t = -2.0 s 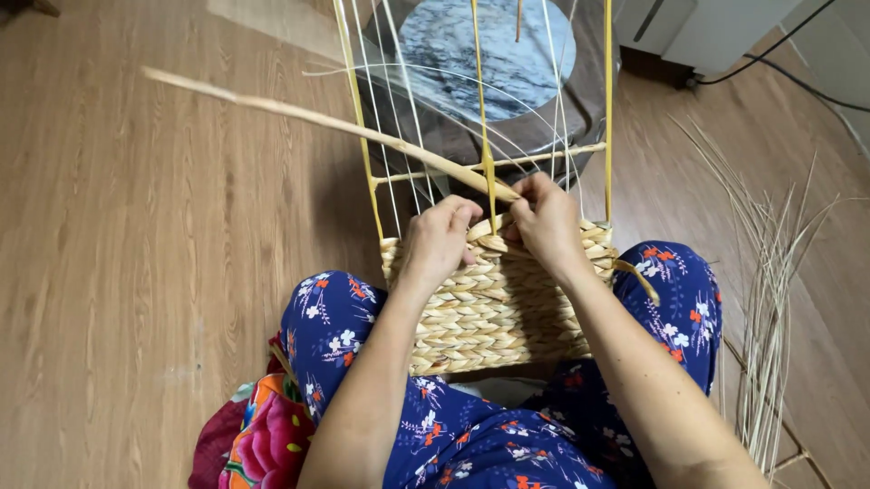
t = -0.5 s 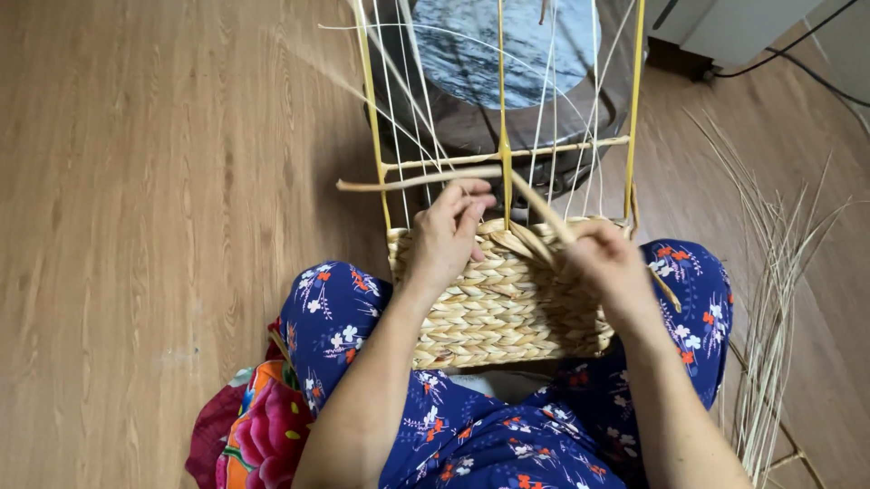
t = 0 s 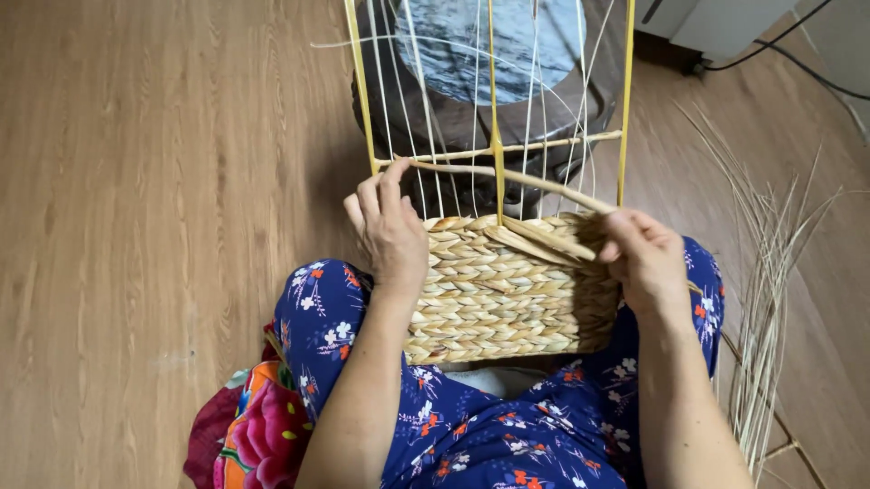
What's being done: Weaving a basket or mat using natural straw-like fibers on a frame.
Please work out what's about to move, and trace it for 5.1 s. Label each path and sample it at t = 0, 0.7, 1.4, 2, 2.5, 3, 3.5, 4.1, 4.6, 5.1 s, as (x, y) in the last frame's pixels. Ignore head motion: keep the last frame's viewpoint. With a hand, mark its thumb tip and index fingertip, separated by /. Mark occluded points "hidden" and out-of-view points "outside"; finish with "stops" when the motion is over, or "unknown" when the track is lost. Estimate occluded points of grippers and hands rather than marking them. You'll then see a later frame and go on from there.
long tan straw strand: (557, 190) (700, 238) (719, 275) (664, 317) (753, 364) (703, 162) (729, 240) (750, 296) (751, 231) (639, 234)
left hand: (410, 200)/(406, 163) (483, 214)/(507, 210) (511, 215)/(505, 209) (515, 208)/(524, 203) (525, 201)/(521, 196) (522, 203)/(513, 203) (538, 206)/(533, 209) (541, 196)/(548, 202) (517, 196)/(509, 189) (559, 220)/(556, 221)
right hand: (625, 214)/(614, 214) (591, 264)/(592, 244) (538, 217)/(527, 203) (592, 193)/(581, 174) (569, 244)/(585, 214) (566, 205)/(562, 204) (591, 208)/(562, 213) (586, 211)/(593, 195) (592, 221)/(620, 208) (636, 198)/(636, 188)

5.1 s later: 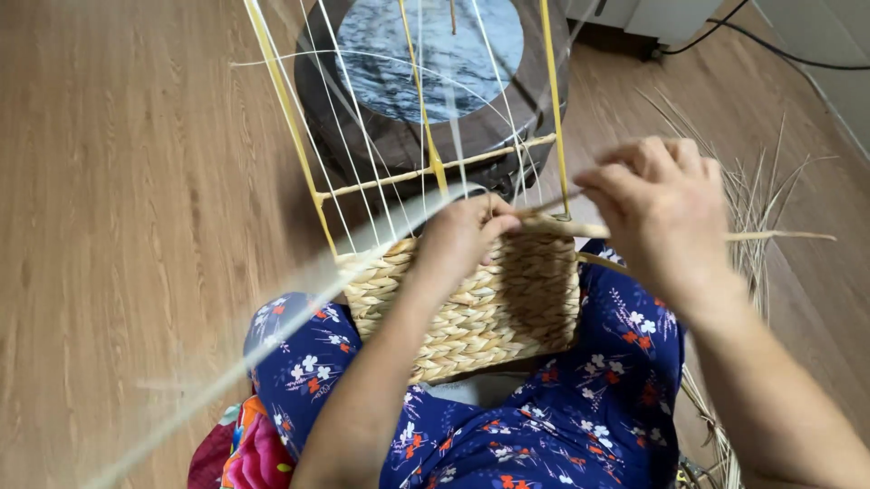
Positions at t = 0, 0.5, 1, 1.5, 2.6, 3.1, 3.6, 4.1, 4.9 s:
long tan straw strand: (598, 232) (687, 296) (629, 300) (724, 325) (675, 123) (708, 255) (717, 253) (698, 275) (654, 302)
left hand: (518, 226)/(517, 226) (492, 207)/(493, 204) (509, 213)/(522, 208) (512, 202)/(500, 189) (523, 210)/(520, 213) (517, 211)/(518, 204) (533, 215)/(538, 213) (526, 221)/(522, 217) (544, 214)/(551, 205)
right hand: (578, 202)/(577, 192) (546, 171)/(539, 176) (563, 214)/(573, 200) (548, 239)/(569, 220) (563, 210)/(550, 208) (572, 228)/(588, 221) (581, 239)/(575, 228) (543, 197)/(544, 186) (569, 221)/(571, 202)

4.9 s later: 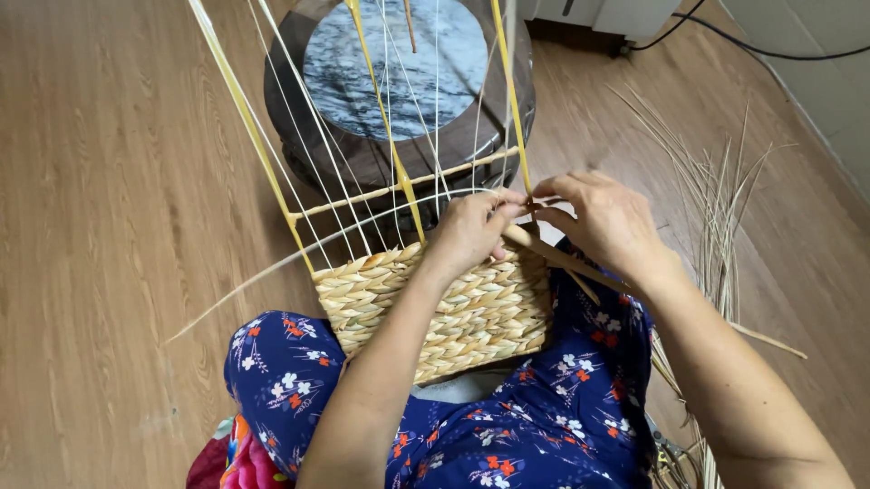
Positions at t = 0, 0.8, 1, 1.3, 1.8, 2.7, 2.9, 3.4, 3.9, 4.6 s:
long tan straw strand: (625, 288) (617, 275) (625, 278) (622, 280) (676, 303) (682, 305) (679, 308) (671, 303) (655, 301) (638, 283)
thick tan straw strand: hidden hidden hidden hidden hidden hidden hidden (223, 429) (301, 405) (802, 148)
left hand: (514, 209)/(521, 199) (512, 200)/(513, 192) (509, 196)/(512, 188) (510, 200)/(513, 192) (386, 193)/(387, 170) (215, 373)/(214, 368) (205, 366)/(206, 363) (172, 342)/(184, 334) (503, 222)/(507, 215) (518, 209)/(516, 197)
right hand: (538, 215)/(539, 195) (564, 205)/(559, 212) (564, 204)/(558, 204) (559, 208)/(558, 201) (530, 211)/(532, 213) (538, 209)/(537, 210) (537, 212)/(536, 214) (532, 214)/(532, 216) (538, 216)/(540, 199) (692, 136)/(694, 136)

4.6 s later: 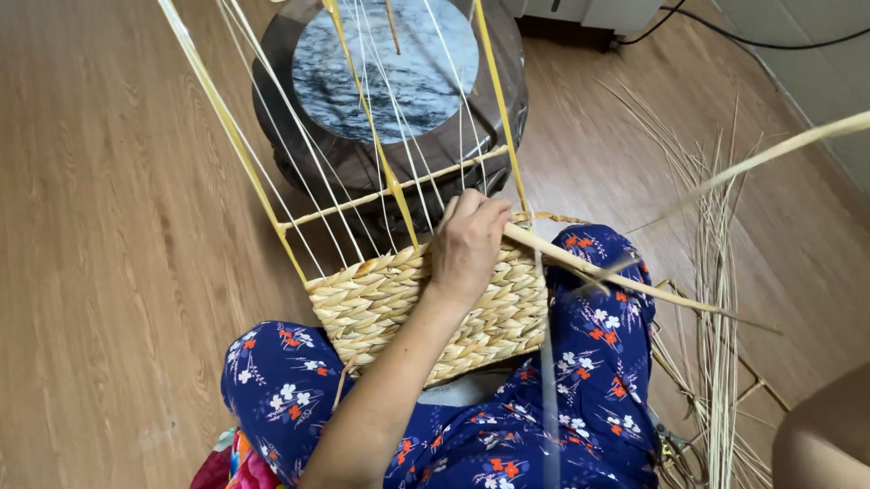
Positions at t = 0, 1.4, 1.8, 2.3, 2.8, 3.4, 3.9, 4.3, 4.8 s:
long tan straw strand: (632, 284) (587, 286) (682, 190) (658, 196) (449, 153) (542, 160) (597, 145) (674, 154) (406, 204)
thick tan straw strand: (788, 144) (682, 215) (579, 213) (673, 230) (658, 230) (585, 231) (614, 234) (614, 234) (693, 251)
left hand: (510, 214)/(508, 202) (511, 199)/(506, 197) (529, 223)/(525, 202) (523, 217)/(517, 211) (518, 212)/(507, 209) (502, 190)/(514, 197) (485, 194)/(474, 185) (538, 212)/(532, 184) (527, 196)/(525, 196)
right hand: (679, 136)/(681, 137) (549, 243)/(559, 226) (559, 191)/(559, 179) (541, 193)/(550, 186) (521, 187)/(513, 177) (573, 165)/(560, 160) (607, 143)/(590, 146) (699, 126)/(693, 123) (547, 226)/(551, 216)

